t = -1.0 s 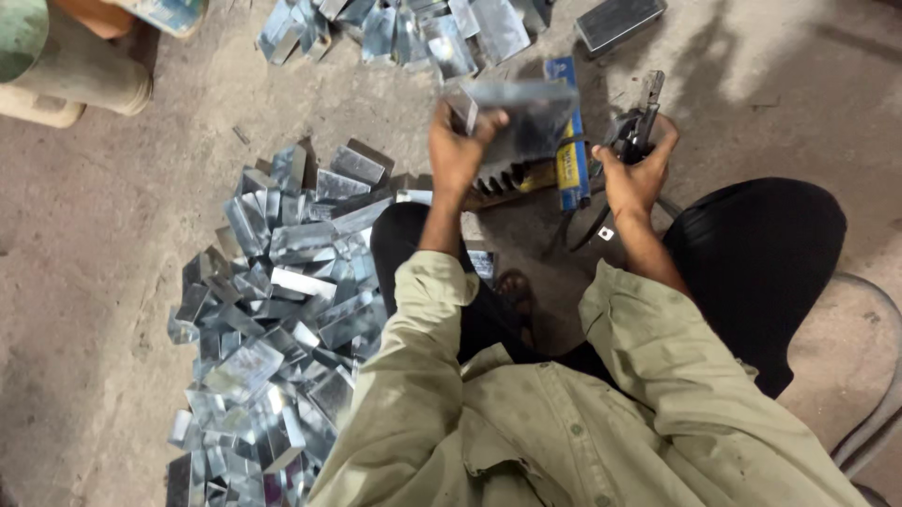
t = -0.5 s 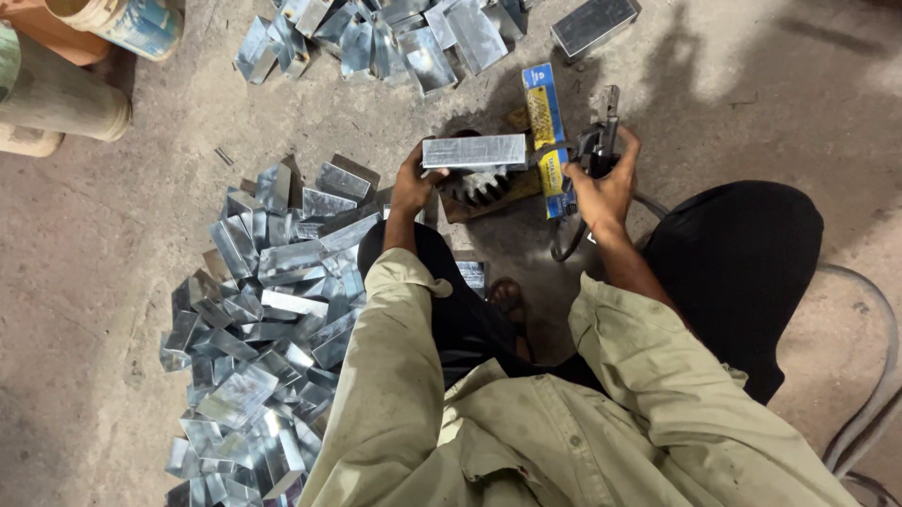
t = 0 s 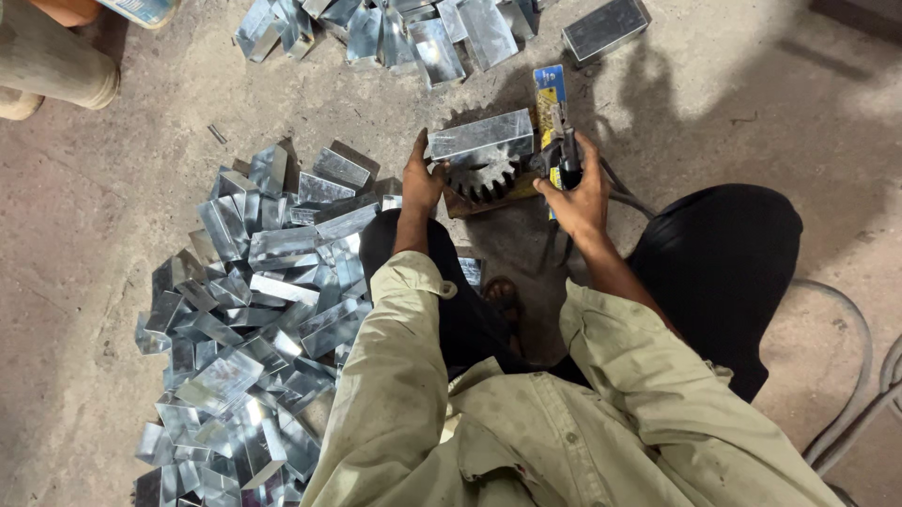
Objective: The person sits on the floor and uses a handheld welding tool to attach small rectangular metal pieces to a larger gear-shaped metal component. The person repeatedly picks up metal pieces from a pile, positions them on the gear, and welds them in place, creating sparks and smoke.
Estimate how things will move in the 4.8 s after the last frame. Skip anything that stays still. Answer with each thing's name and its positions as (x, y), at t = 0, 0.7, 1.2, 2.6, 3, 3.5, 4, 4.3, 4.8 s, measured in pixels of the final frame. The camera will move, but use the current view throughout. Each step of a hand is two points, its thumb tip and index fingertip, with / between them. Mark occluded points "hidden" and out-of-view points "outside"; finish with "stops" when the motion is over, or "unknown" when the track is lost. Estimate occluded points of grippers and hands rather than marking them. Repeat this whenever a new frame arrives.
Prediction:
rectangular sheet-metal box: (481, 138) (482, 138) (482, 138) (495, 141) (473, 116) (484, 128) stops
left hand: (447, 164)/(426, 130) (429, 181)/(410, 159) (405, 175)/(407, 167) (492, 137)/(473, 123) (449, 110)/(456, 128) (476, 130)/(480, 138) (461, 181)/(468, 184) (464, 180)/(469, 183) (453, 179)/(459, 184)
right hand: (538, 182)/(576, 133) (525, 178)/(559, 131) (527, 173)/(558, 128) (546, 173)/(590, 125) (552, 172)/(597, 125) (540, 187)/(578, 140) (539, 191)/(569, 144) (539, 187)/(563, 146) (551, 173)/(582, 132)

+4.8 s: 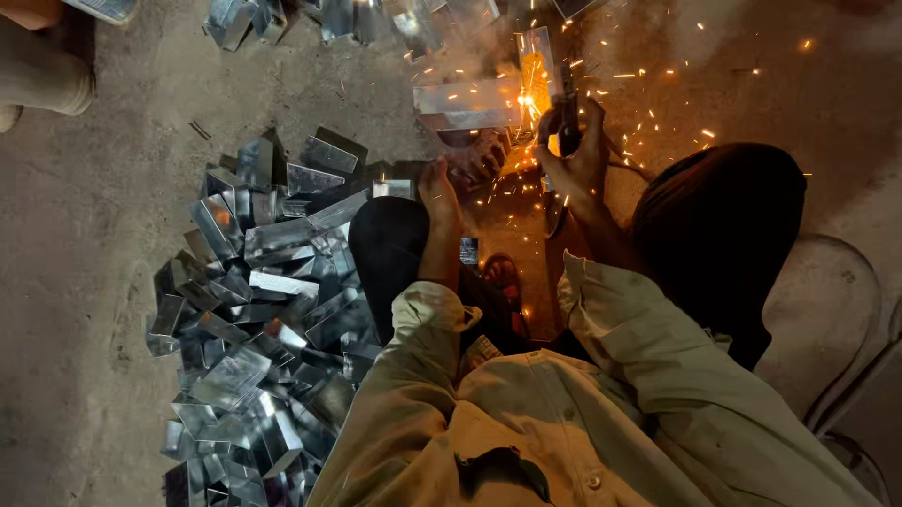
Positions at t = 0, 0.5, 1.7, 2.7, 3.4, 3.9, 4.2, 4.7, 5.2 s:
rectangular sheet-metal box: (467, 104) (469, 98) (475, 111) (459, 128) (468, 114) (447, 87) (456, 99) stops
welding electrode holder: (565, 120) (569, 120) (548, 118) (540, 126) (550, 122) (552, 118) (541, 122) (534, 128) (537, 133)
left hand: (441, 157)/(448, 161) (467, 93)/(469, 89) (464, 129)/(467, 87) (429, 163)/(418, 146) (477, 132)/(442, 85) (450, 90)/(433, 88) (458, 104)/(447, 108) (416, 156)/(413, 153) (417, 159)/(413, 157)
right hand: (538, 144)/(568, 98) (544, 149)/(586, 98) (525, 147)/(561, 102) (518, 154)/(537, 112) (527, 149)/(558, 105) (531, 149)/(566, 103) (522, 160)/(553, 113) (516, 165)/(541, 116) (517, 157)/(537, 121)

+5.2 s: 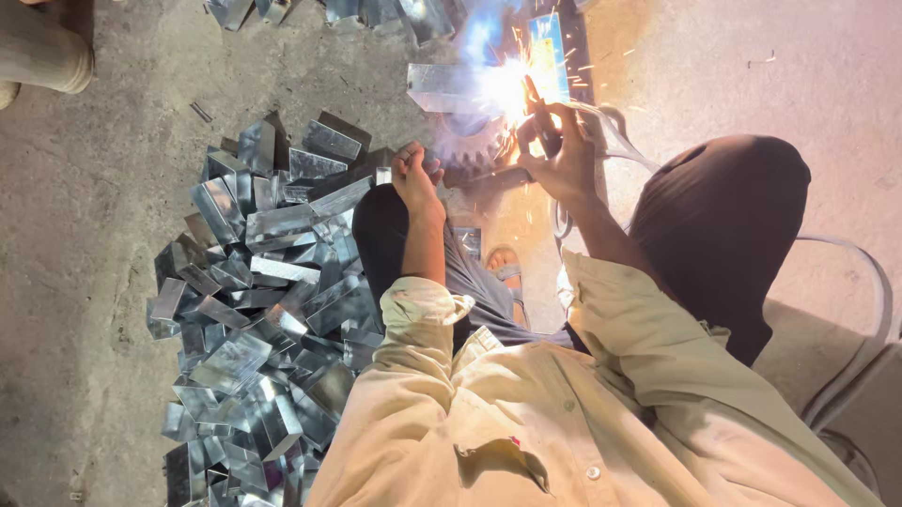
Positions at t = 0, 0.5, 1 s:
welding electrode holder: (543, 124) (560, 111) (573, 108)
left hand: (419, 149)/(416, 147) (430, 133)/(429, 128) unknown
right hand: (522, 148)/(544, 112) (533, 139)/(563, 97) (546, 132)/(587, 94)

